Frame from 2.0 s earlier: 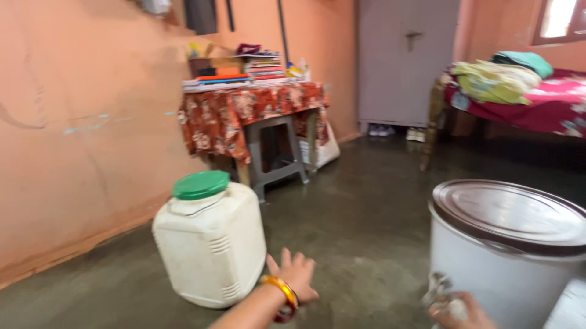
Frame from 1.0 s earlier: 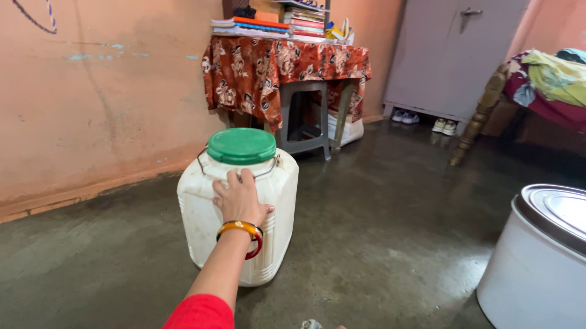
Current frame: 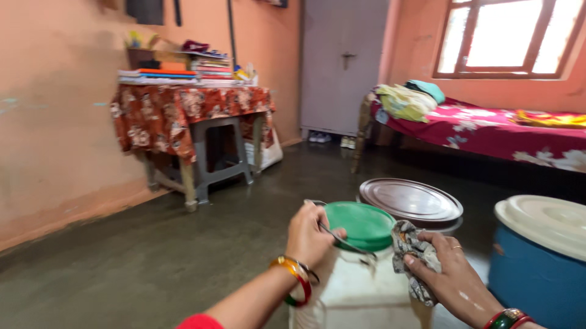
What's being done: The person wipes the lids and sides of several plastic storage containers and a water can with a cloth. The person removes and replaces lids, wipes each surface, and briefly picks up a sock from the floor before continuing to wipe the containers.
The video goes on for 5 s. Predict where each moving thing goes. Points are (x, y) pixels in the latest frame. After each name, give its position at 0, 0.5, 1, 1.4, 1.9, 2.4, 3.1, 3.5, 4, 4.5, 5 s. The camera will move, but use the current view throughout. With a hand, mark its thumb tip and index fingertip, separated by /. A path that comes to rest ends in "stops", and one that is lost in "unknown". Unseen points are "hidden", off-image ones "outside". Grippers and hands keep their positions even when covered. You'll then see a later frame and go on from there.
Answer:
white plastic can with green lid: (359, 274) (396, 293) (400, 302) (402, 298) (389, 301) (381, 291) (358, 287) (372, 293) (357, 282) (355, 286) (356, 275)
grey patterned wiping cloth: (414, 258) (465, 268) (399, 209) (437, 224) (457, 269) (428, 222) (421, 228) (447, 255) (426, 242) (419, 239) (421, 228)
left hand: (344, 234)/(320, 229) (368, 232)/(353, 230) (368, 207)/(351, 208) (377, 223)/(357, 214) (372, 224)/(355, 214) (368, 217)/(357, 208) (410, 231)/(376, 215) (367, 210)/(347, 203) (377, 217)/(345, 205) (364, 213)/(335, 198) (370, 214)/(351, 201)
right hand: (404, 259)/(416, 240) (470, 281)/(467, 246) (371, 218)/(365, 210) (433, 219)/(431, 230) (450, 293)/(465, 273) (428, 226)/(419, 217) (428, 238)/(423, 229) (445, 269)/(453, 258) (417, 243)/(412, 231) (421, 244)/(428, 225) (421, 228)/(419, 222)

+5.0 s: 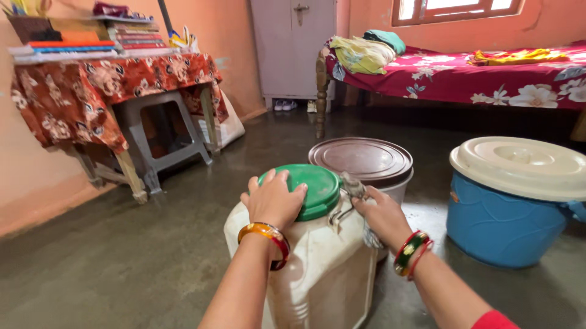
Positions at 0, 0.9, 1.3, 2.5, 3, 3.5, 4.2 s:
white plastic can with green lid: (307, 251) (273, 250) (270, 260) (291, 262) (289, 270) (294, 266) (275, 256)
grey patterned wiping cloth: (359, 196) (332, 192) (332, 241) (347, 195) (347, 238) (340, 194) (312, 195)
left hand: (300, 189)/(282, 176) (263, 188)/(257, 185) (264, 188)/(259, 190) (278, 197)/(258, 187) (272, 194)/(255, 187) (269, 192)/(256, 182) (258, 191)/(241, 187)
right hand: (357, 197)/(358, 190) (316, 213)/(322, 202) (323, 246)/(328, 225) (340, 178)/(342, 190) (337, 249)/(347, 241) (321, 191)/(316, 184) (321, 207)/(321, 192)

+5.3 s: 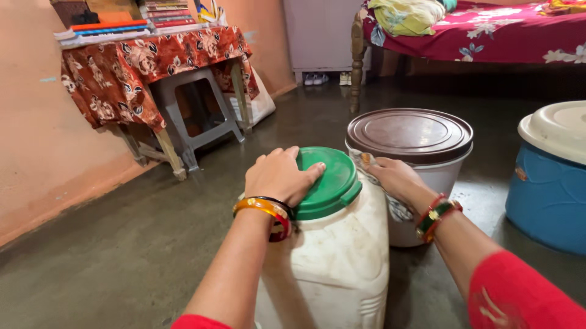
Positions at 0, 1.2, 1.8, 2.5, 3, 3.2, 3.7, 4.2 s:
white plastic can with green lid: (319, 245) (321, 257) (313, 245) (346, 260) (346, 248) (342, 245) (342, 234) (358, 245)
grey patterned wiping cloth: (377, 181) (396, 306) (374, 200) (427, 234) (435, 278) (430, 145) (343, 145) (446, 221)
left hand: (318, 168)/(294, 153) (299, 183)/(277, 157) (301, 179)/(254, 180) (301, 181)/(286, 168) (300, 172)/(286, 160) (287, 163)/(285, 161) (307, 170)/(288, 165) (318, 174)/(319, 164)
right hand: (367, 166)/(367, 168) (404, 292)/(397, 294) (366, 185)/(370, 173) (426, 205)/(408, 205) (445, 262)/(441, 266) (447, 144)/(432, 133) (335, 146)/(336, 132) (430, 200)/(435, 190)

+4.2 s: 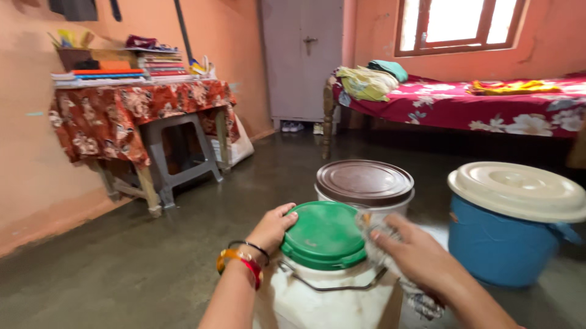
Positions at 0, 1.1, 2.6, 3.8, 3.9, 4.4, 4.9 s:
white plastic can with green lid: (328, 274) (333, 283) (308, 259) (314, 263) (317, 266) (316, 267) (313, 274)
grey patterned wiping cloth: (389, 249) (402, 267) (344, 224) (369, 312) (377, 292) (365, 223) (360, 200)
left hand: (294, 213)/(295, 205) (304, 216)/(296, 205) (311, 216)/(287, 199) (324, 215)/(321, 195) (326, 215)/(326, 195) (303, 200)/(292, 198) (278, 217)/(270, 208)
right hand: (376, 232)/(382, 225) (400, 279)/(403, 261) (347, 218)/(343, 212) (352, 308)/(356, 289) (363, 291)/(370, 270) (359, 238)/(358, 223) (359, 195)/(369, 175)

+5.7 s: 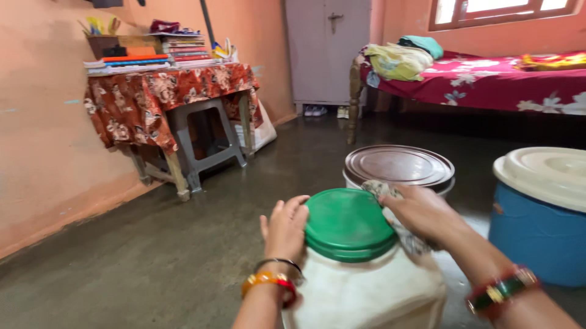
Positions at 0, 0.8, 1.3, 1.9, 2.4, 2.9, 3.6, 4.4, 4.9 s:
white plastic can with green lid: (359, 270) (352, 271) (359, 279) (348, 266) (335, 255) (334, 244) (340, 226) (356, 219) (292, 192)
grey patterned wiping cloth: (394, 212) (424, 270) (450, 256) (381, 194) (409, 220) (402, 290) (455, 239) (371, 228) (321, 195)
left hand: (304, 208)/(304, 198) (311, 210)/(296, 193) (319, 203)/(314, 186) (326, 217)/(313, 196) (304, 208)/(288, 196) (312, 209)/(302, 195) (392, 230)/(359, 183) (336, 239)/(307, 185) (308, 203)/(277, 161)
right hand: (382, 200)/(387, 195) (414, 252)/(397, 255) (456, 233)/(441, 234) (372, 179)/(370, 187) (415, 203)/(414, 195) (402, 265)/(396, 265) (444, 219)/(443, 204) (367, 263)/(354, 190) (321, 224)/(312, 166)

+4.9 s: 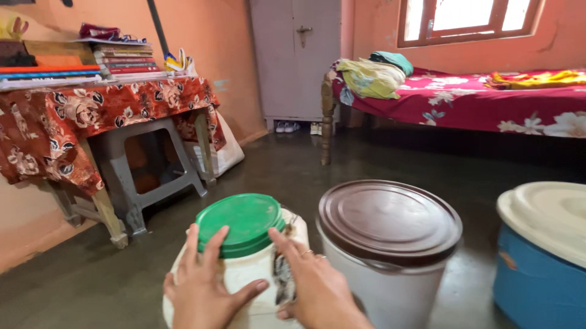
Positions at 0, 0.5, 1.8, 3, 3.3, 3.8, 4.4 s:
white plastic can with green lid: (243, 270) (228, 247) (292, 191) (521, 165) (534, 161) (529, 160) (574, 162)
grey patterned wiping cloth: (285, 274) (270, 229) (345, 179) (549, 157) (562, 160) (573, 167) outside
left hand: (266, 282)/(222, 220) (263, 239)/(225, 192) (299, 195)/(277, 152) (515, 162)/(502, 140) (529, 142)/(512, 138) (540, 132)/(526, 127) (572, 186)/(544, 187)
right hand: (285, 323)/(272, 228) (272, 261)/(264, 190) (334, 180)/(320, 152) (526, 140)/(537, 136) (549, 139)/(553, 144) (576, 140)/(576, 144) outside

